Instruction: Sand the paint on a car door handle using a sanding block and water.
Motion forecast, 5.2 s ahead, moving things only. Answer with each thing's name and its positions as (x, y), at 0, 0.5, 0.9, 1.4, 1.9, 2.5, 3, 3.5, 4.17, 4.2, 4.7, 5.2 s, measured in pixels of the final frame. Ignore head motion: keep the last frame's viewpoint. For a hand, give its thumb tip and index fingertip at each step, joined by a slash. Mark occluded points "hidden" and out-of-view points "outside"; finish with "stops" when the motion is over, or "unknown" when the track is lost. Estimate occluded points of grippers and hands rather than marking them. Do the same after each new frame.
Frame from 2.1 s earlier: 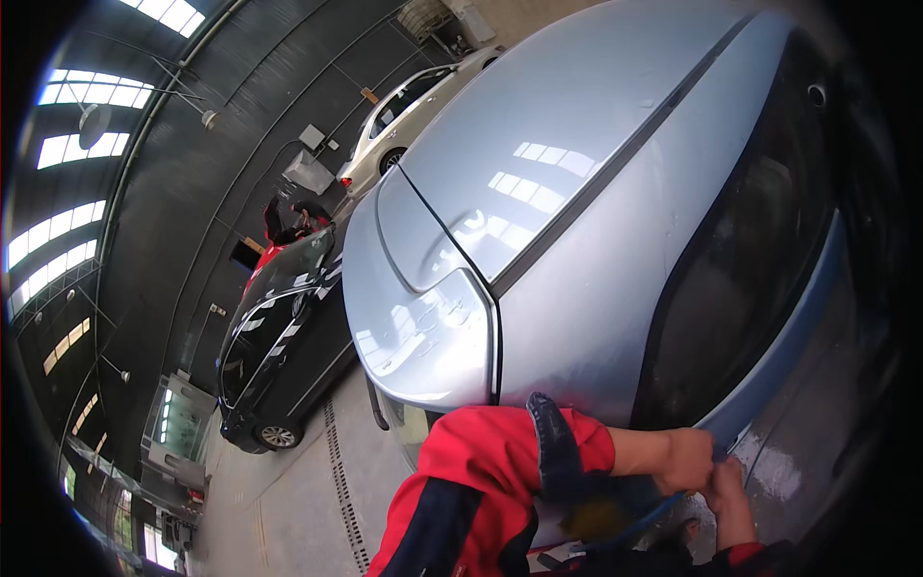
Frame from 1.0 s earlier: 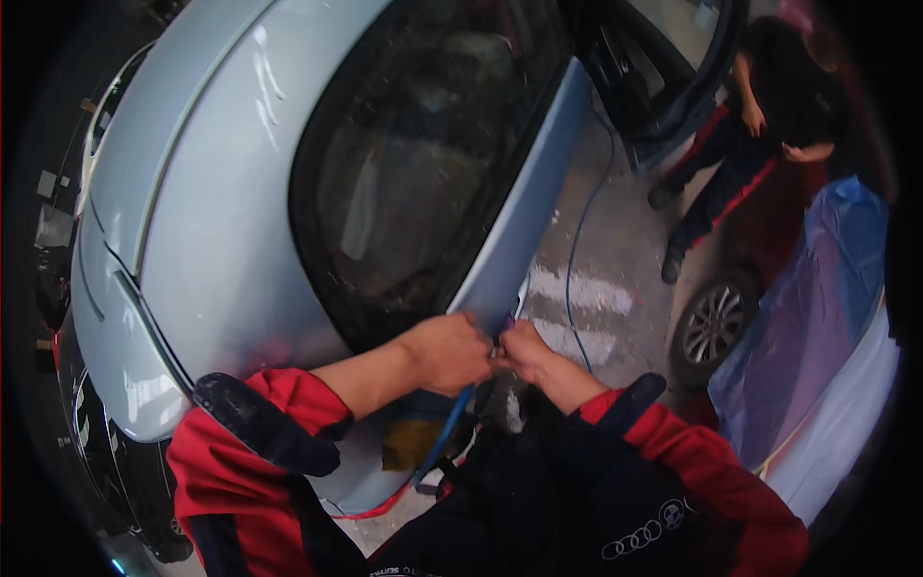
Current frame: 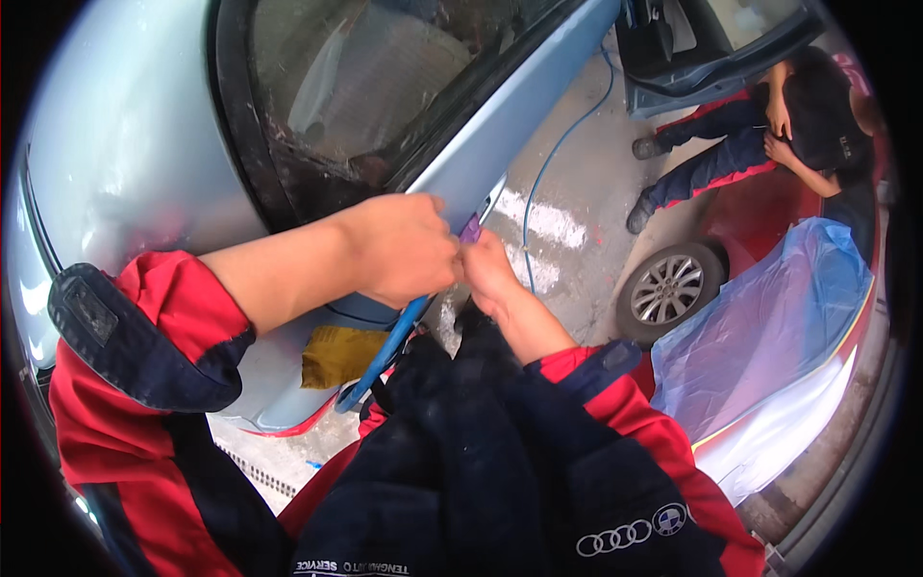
purple sanding block: (470, 231) (477, 231) (464, 240) (462, 231) (467, 233) (479, 225) (490, 221) (468, 234) stops
blue water hose: (408, 320) (410, 321) (408, 324) (398, 321) (410, 320) (426, 320) (436, 323) (402, 329) (388, 332) (389, 334) stops
left hand: (425, 280)/(426, 269) (419, 285)/(426, 273) (416, 290)/(427, 277) (415, 289)/(437, 273) (417, 285)/(425, 271) (419, 287)/(426, 276) (433, 287)/(436, 275) (417, 294)/(423, 278) (420, 297)/(426, 277) (421, 296)/(420, 276) (420, 294)/(409, 277) (406, 299)/(419, 286)
right hand: (456, 242)/(442, 232) (465, 250)/(454, 231) (442, 256)/(443, 219) (448, 250)/(432, 238) (446, 248)/(435, 225) (460, 236)/(447, 224) (468, 234)/(460, 219) (460, 253)/(445, 225) (444, 254)/(439, 218) (441, 256)/(436, 220) (448, 259)/(450, 211) (448, 256)/(436, 218)

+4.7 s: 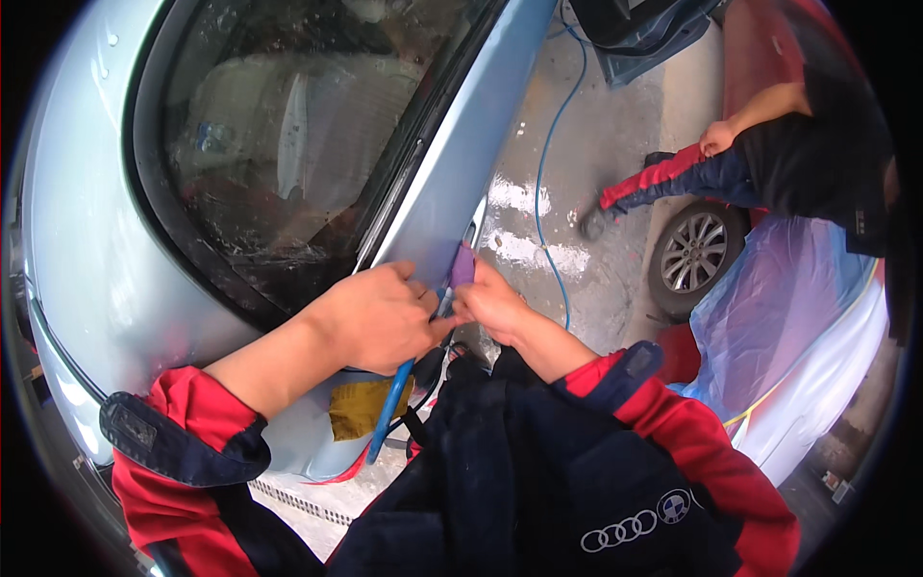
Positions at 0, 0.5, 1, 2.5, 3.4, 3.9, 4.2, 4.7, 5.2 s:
purple sanding block: (463, 267) (463, 263) (461, 267) (459, 252) (454, 257) (485, 334) (468, 369) (455, 343) (508, 284)
blue water hose: (399, 382) (402, 387) (397, 386) (379, 363) (371, 364) (402, 321) (403, 281) (388, 293) (398, 298)
left hand: (425, 338)/(411, 323) (412, 345)/(422, 329) (421, 345)/(412, 331) (406, 334)/(409, 317) (395, 330)/(410, 310) (423, 337)/(400, 318) (429, 311)/(390, 289) (415, 323)/(383, 303) (423, 320)/(394, 300)
right hand: (453, 291)/(448, 241) (452, 289)/(434, 253) (456, 299)/(457, 249) (450, 288)/(472, 233) (449, 292)/(462, 243) (494, 354)/(483, 323) (472, 378)/(471, 365) (456, 351)/(459, 330) (509, 290)/(512, 277)

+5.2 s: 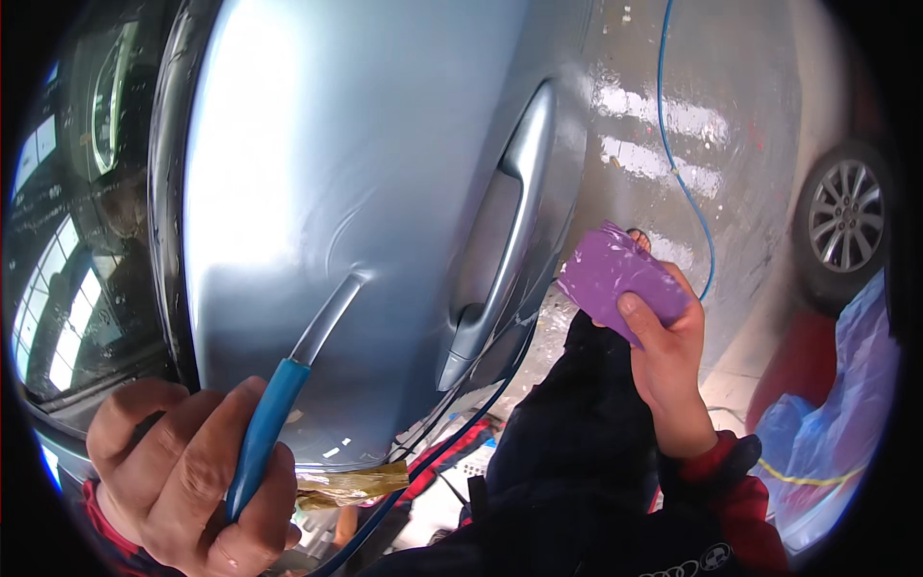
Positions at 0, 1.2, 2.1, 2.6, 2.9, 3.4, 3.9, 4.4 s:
purple sanding block: (620, 283) (681, 329) (629, 165) (645, 143) (610, 213) (513, 234) (484, 247) (493, 240)
blue water hose: (254, 462) (302, 534) (397, 499) (425, 486) (416, 485) (421, 477) (350, 518) (356, 516)
left hand: (296, 527)/(256, 453) (284, 526)/(272, 487) unknown
right hand: (620, 299)/(629, 268) (683, 331)/(670, 318) (642, 153)/(647, 150) (648, 141)/(637, 117) (615, 198)/(617, 229) (533, 214)/(503, 253) (505, 236)/(447, 268) (508, 232)/(450, 256)

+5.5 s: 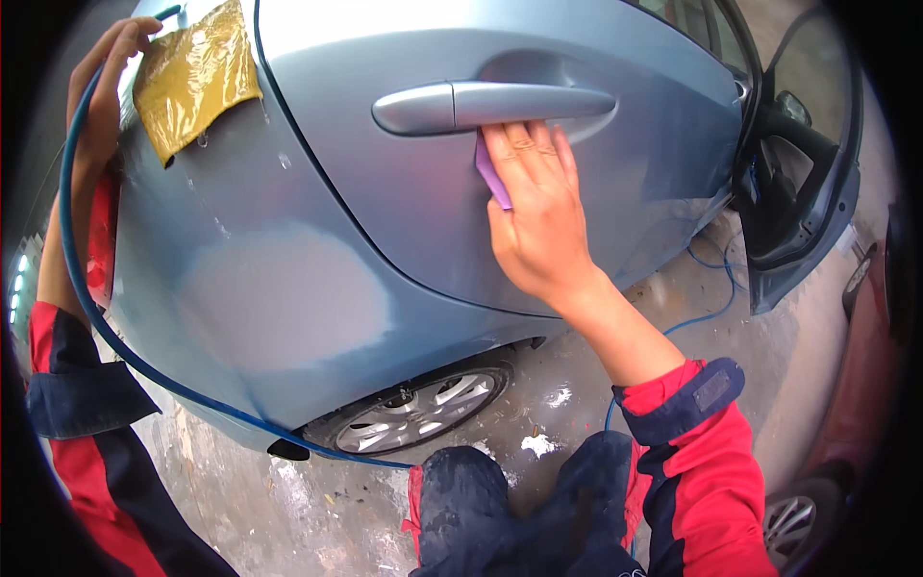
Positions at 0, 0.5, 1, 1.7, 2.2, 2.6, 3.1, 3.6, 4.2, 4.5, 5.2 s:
purple sanding block: (493, 166) (499, 150) (530, 166) (508, 160) (537, 164) (509, 169) (513, 173) (504, 174) (493, 143) (497, 166) (509, 345)
blue water hose: (66, 180) (67, 171) (69, 163) (91, 159) (91, 163) (90, 169) (98, 155) (93, 142) (86, 133) (90, 136) (100, 138)
right hand: (502, 200)/(482, 119) (503, 178)/(485, 100) (544, 184)/(527, 127) (498, 195)/(500, 122) (532, 202)/(527, 132) (519, 216)/(494, 139) (515, 195)/(510, 116) (507, 190)/(495, 123) (497, 169)/(486, 104) (496, 186)/(498, 122) (529, 176)/(520, 118)

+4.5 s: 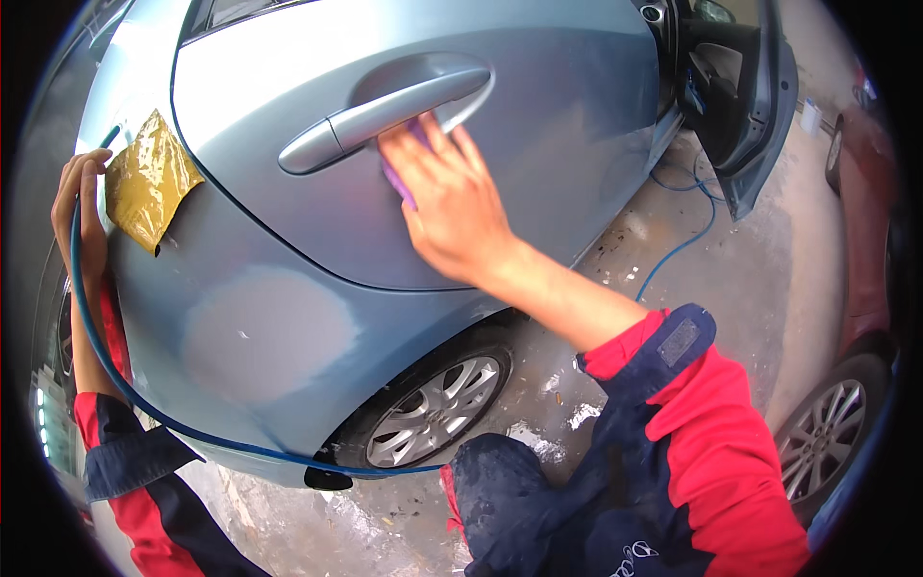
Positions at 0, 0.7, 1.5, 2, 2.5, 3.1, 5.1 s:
purple sanding block: (398, 170) (474, 321) (523, 417) (548, 390) (559, 282) (435, 159) (427, 144)
blue water hose: (75, 260) (84, 259) (202, 294) (469, 462) (421, 460) (352, 400) (349, 394)
left hand: (91, 166)/(102, 159) (92, 168)/(104, 160) (251, 190)/(260, 188) (487, 437)/(486, 431) (466, 433)/(451, 417) (404, 392)/(398, 357) (395, 386)/(377, 360)
right hand: (405, 187)/(384, 135) (427, 169)/(399, 124) (533, 412)/(533, 403) (543, 388)/(551, 383) (556, 282)/(562, 262) (434, 183)/(428, 126) (446, 161)/(413, 148)

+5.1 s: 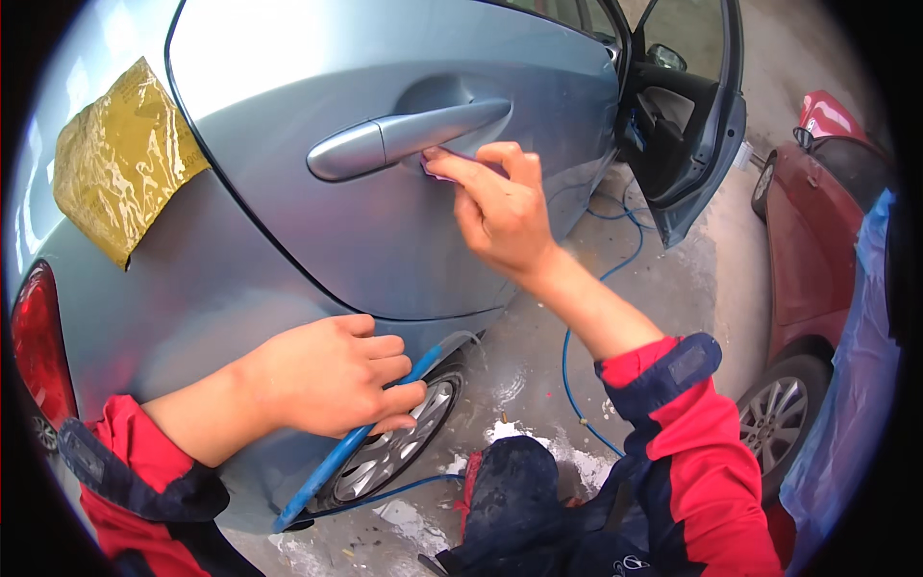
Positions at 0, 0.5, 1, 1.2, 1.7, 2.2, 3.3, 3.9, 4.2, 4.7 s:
purple sanding block: (447, 167) (450, 167) (441, 167) (442, 176) (425, 178) (419, 179) (452, 179) (469, 166) (458, 176) (463, 170)
blue water hose: (358, 436) (349, 440) (346, 443) (348, 442) (344, 440) (346, 444) (356, 439) (361, 437) (360, 413) (358, 418)
left hand: (410, 422)/(386, 396) (403, 422)/(396, 395) (405, 421)/(391, 394) (407, 421)/(395, 393) (400, 420)/(389, 395) (402, 419)/(393, 392) (408, 417)/(400, 388) (412, 412)/(403, 385) (401, 356)/(401, 333) (388, 357)/(392, 339)
right hand: (461, 187)/(435, 169) (470, 190)/(447, 170) (465, 187)/(445, 173) (460, 198)/(442, 182) (454, 192)/(429, 172) (441, 186)/(422, 165) (468, 186)/(444, 173) (478, 189)/(455, 169) (479, 186)/(456, 169) (486, 188)/(457, 169)

